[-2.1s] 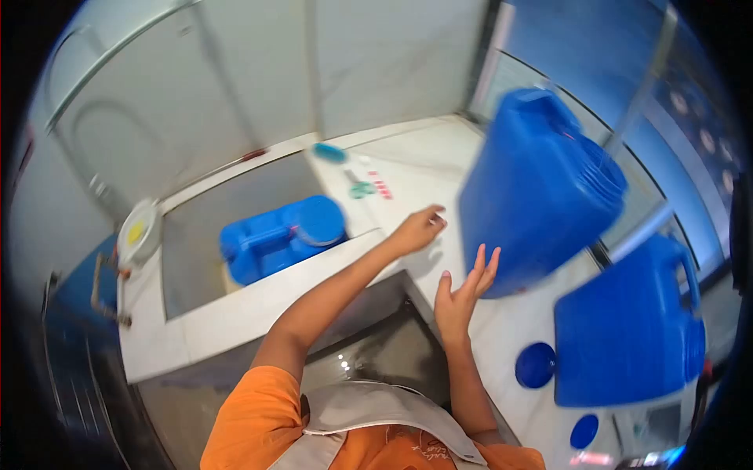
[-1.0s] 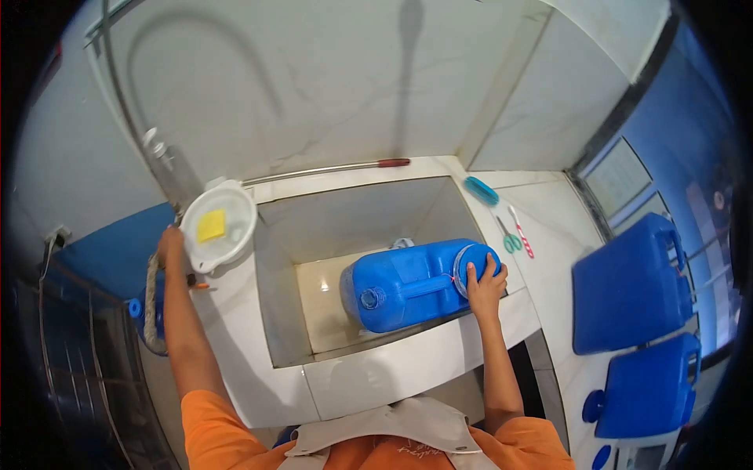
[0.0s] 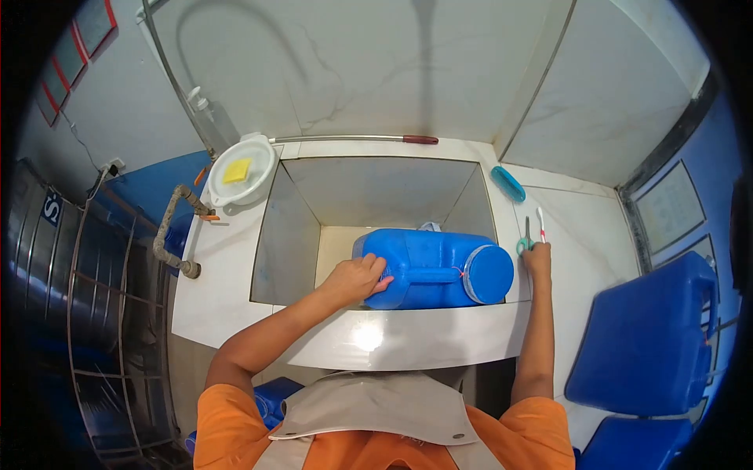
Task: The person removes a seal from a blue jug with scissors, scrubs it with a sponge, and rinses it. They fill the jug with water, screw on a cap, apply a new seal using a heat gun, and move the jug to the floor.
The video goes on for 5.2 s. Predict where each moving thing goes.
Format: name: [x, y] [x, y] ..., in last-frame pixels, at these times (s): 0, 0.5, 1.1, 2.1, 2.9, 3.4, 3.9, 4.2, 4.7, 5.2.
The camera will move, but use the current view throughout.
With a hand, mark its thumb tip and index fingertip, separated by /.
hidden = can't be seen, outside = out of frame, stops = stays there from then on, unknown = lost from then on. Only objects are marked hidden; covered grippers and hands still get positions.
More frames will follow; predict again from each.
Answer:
teal-handled scissors: [526, 240] [528, 225] [416, 226] [415, 243] [300, 290] [288, 291] [284, 302] [299, 296] [310, 274] [280, 255]
small blue cap: [379, 275] [376, 271] [376, 269] [337, 249] [274, 247] [270, 244] [264, 254] [266, 257] [276, 280] [253, 263]
small blue plastic seal: hidden hidden hidden [340, 243] [306, 242] [309, 237] [308, 248] [310, 251] [321, 272] [306, 254]
left hand: [388, 284]/[382, 264] [394, 280]/[380, 268] [390, 273]/[366, 265] [334, 238]/[338, 242] [279, 253]/[275, 242] [270, 250]/[269, 239] [268, 261]/[265, 250] [271, 265]/[269, 256] [281, 286]/[280, 278] [268, 269]/[266, 261]
right hand: [527, 246]/[533, 246] [532, 231]/[524, 233] [409, 243]/[412, 240] [403, 246]/[404, 249] [305, 281]/[286, 315] [289, 283]/[271, 315] [272, 301]/[270, 324] [288, 290]/[283, 320] [292, 271]/[296, 289] [269, 268]/[273, 250]

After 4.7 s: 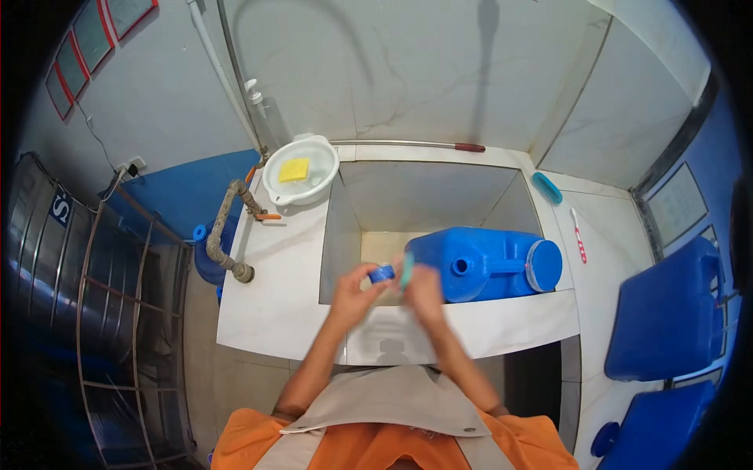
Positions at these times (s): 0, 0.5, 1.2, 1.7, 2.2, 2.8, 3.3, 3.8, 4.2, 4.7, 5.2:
blue plastic jug with red tap: [479, 264] [479, 264] [479, 264] [479, 264] [479, 264] [479, 264] [479, 264] [469, 265] [424, 265] [408, 269] [413, 265]
teal-handled scissors: [407, 268] [384, 248] [389, 217] [361, 226] [356, 229] [372, 215] [449, 184] [551, 242] [448, 261] [461, 189] [436, 241]
small blue cap: [380, 274] [365, 255] [356, 251] [354, 243] [350, 240] [364, 255] [307, 258] [301, 272] stops
large round blue lid: [544, 266] [544, 266] [544, 266] [544, 266] [544, 266] [544, 266] [544, 266] [519, 264] [433, 260] [433, 267] [423, 270]
small blue plastic seal: [381, 274] [366, 255] [364, 247] [356, 241] [351, 239] [367, 246] [433, 186] hidden hidden hidden hidden
white printed seal band: [528, 266] [528, 266] [528, 266] [528, 266] [528, 266] [528, 266] [528, 266] [500, 264] [476, 263] [443, 261] [446, 263]
left hand: [385, 280]/[381, 272] [377, 261]/[373, 253] [363, 266]/[358, 253] [363, 249]/[358, 241] [352, 244]/[348, 234] [370, 255]/[369, 251] [307, 243]/[302, 251] [456, 239]/[453, 229] [434, 244]/[430, 234] [451, 275]/[438, 237] [426, 259]/[395, 250]
right hand: [401, 263]/[400, 282] [385, 259]/[391, 240] [379, 227]/[384, 221] [364, 235]/[369, 225] [361, 240]/[367, 223] [374, 225]/[381, 212] [448, 198]/[458, 191] [547, 237]/[546, 239] [443, 254]/[451, 244] [466, 178]/[447, 175] [435, 234]/[439, 230]

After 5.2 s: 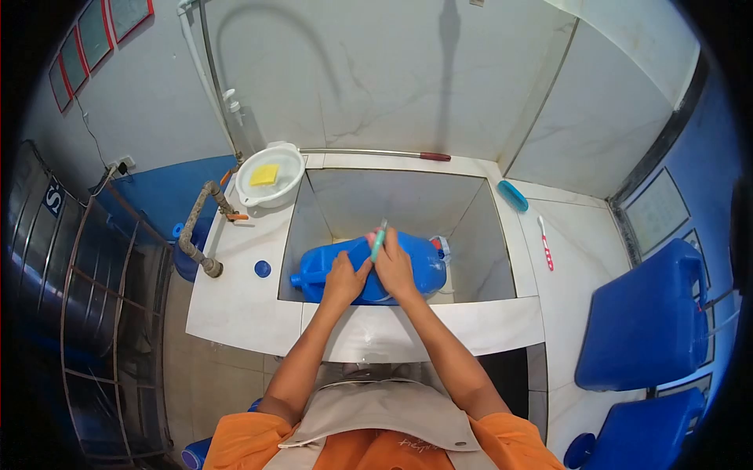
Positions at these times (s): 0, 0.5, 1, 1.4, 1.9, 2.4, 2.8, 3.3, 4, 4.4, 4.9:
teal-handled scissors: [379, 240] [424, 270] [342, 211] [391, 200] [444, 262] [496, 271] [512, 281] [501, 247] [457, 208] [484, 216] [512, 226]
large round blue lid: [372, 269] [373, 268] [371, 271] [357, 244] [418, 221] [476, 239] [484, 247] [475, 266] [451, 245] [458, 198] [355, 176]
white printed seal band: [398, 265] [399, 267] [395, 281] [352, 225] [413, 213] [463, 229] [472, 240] [460, 255] [439, 238] [418, 192] hidden
left hand: [373, 258]/[346, 250] [375, 253]/[356, 227] [355, 254]/[347, 267] [340, 246]/[331, 233] [418, 224]/[413, 211] [476, 243]/[473, 229] [486, 252]/[482, 238] [481, 265]/[475, 252] [454, 247]/[445, 239] [443, 199]/[435, 192] [336, 166]/[337, 168]
right hand: [375, 232]/[383, 230] [413, 262]/[419, 248] [335, 207]/[336, 220] [375, 199]/[378, 200] [454, 258]/[427, 281] [511, 267]/[483, 292] [499, 284]/[494, 297] [498, 256]/[503, 243] [465, 214]/[470, 203] [490, 221]/[493, 216] [512, 235]/[519, 234]

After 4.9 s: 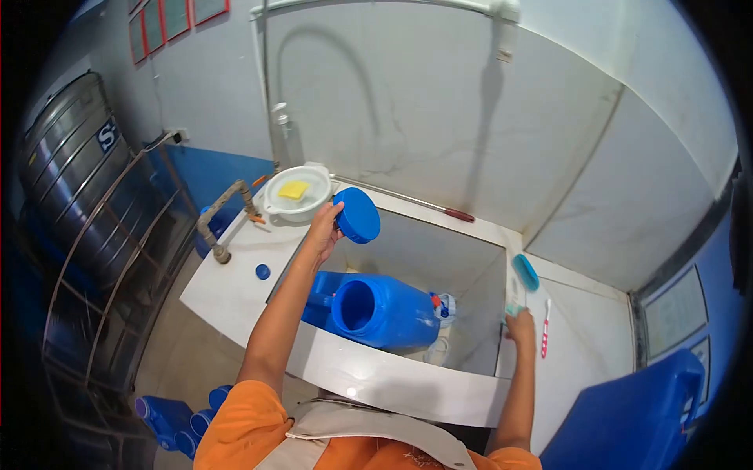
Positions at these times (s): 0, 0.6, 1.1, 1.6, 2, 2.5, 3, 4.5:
teal-handled scissors: [514, 303] [525, 325] stops
large round blue lid: [356, 215] [297, 249] [299, 251] [359, 248] [353, 246] [349, 246] [334, 238] [250, 249]
yellow sponge: [293, 189] [293, 189] [295, 184] [337, 217] [359, 215] [342, 205] [359, 210] [272, 235]
left hand: [342, 201]/[344, 203] [288, 230]/[297, 230] [290, 243]/[304, 233] [342, 244]/[358, 231] [336, 215]/[359, 226] [331, 209]/[352, 218] [312, 203]/[325, 211] [251, 245]/[244, 219]
right hand: [511, 312]/[519, 312] [426, 244]/[433, 235] [295, 191]/[294, 178] [334, 223]/[340, 205] [351, 228]/[361, 215] [346, 215]/[354, 197] [346, 199]/[344, 205] [271, 228]/[276, 229]

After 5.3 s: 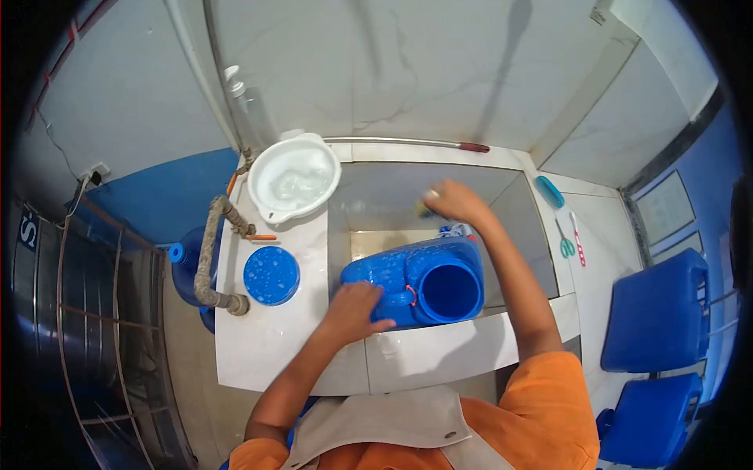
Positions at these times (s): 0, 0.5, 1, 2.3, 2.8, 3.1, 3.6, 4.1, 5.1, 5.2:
blue plastic jug with red tap: [412, 282] [450, 257] [435, 242] [386, 263] [384, 265] [412, 254] [431, 243] [427, 251] [400, 262] [399, 262]
yellow sponge: [426, 206] [492, 228] [482, 221] [449, 240] [456, 262] [459, 168] [506, 196] [506, 190] [445, 190] [456, 208]
left hand: [386, 309]/[372, 282] [494, 261]/[477, 247] [481, 210]/[456, 215] [363, 225]/[359, 245] [364, 227]/[359, 247] [423, 214]/[408, 229] [475, 203]/[473, 174] [472, 222]/[467, 192] [407, 205]/[395, 196] [405, 207]/[393, 198]
right hand: [423, 199]/[428, 196] [492, 228]/[492, 221] [483, 224]/[484, 212] [442, 246]/[444, 235] [450, 265]/[456, 254] [463, 172]/[459, 161] [505, 199]/[509, 189] [504, 192]/[504, 185] [447, 197]/[449, 184] [453, 209]/[453, 208]

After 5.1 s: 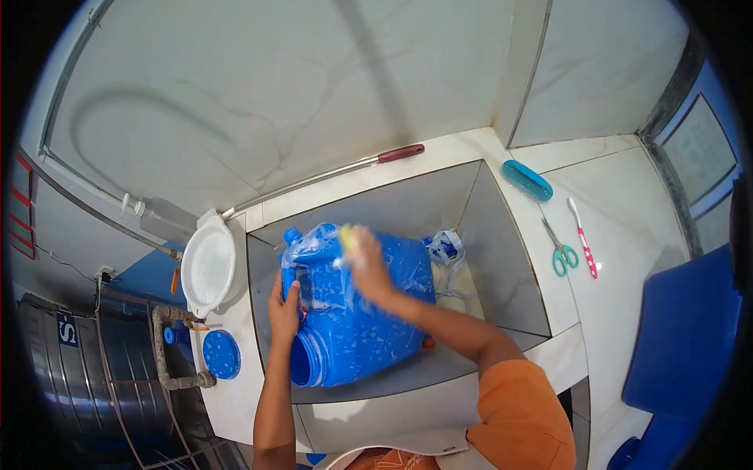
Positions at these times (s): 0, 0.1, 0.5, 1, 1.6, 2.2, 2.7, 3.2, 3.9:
blue plastic jug with red tap: [358, 307] [357, 306] [359, 304] [365, 298] [385, 338] [392, 400] [354, 450] outside [351, 424]
yellow sponge: [348, 240] [401, 235] [341, 268] [361, 309] [480, 274] [476, 374] hidden hidden hidden
left hand: [296, 280]/[289, 267] [296, 282]/[289, 270] [305, 267]/[294, 254] [316, 248]/[301, 234] [385, 345]/[362, 328] [404, 446]/[401, 439] outside outside [366, 448]/[366, 439]
right hand: [352, 249]/[352, 231] [397, 239]/[399, 235] [345, 280]/[342, 254] [363, 333]/[364, 297] [480, 284]/[479, 264] [479, 365]/[475, 348] [433, 379]/[430, 360] [386, 350]/[379, 333] [458, 413]/[457, 395]

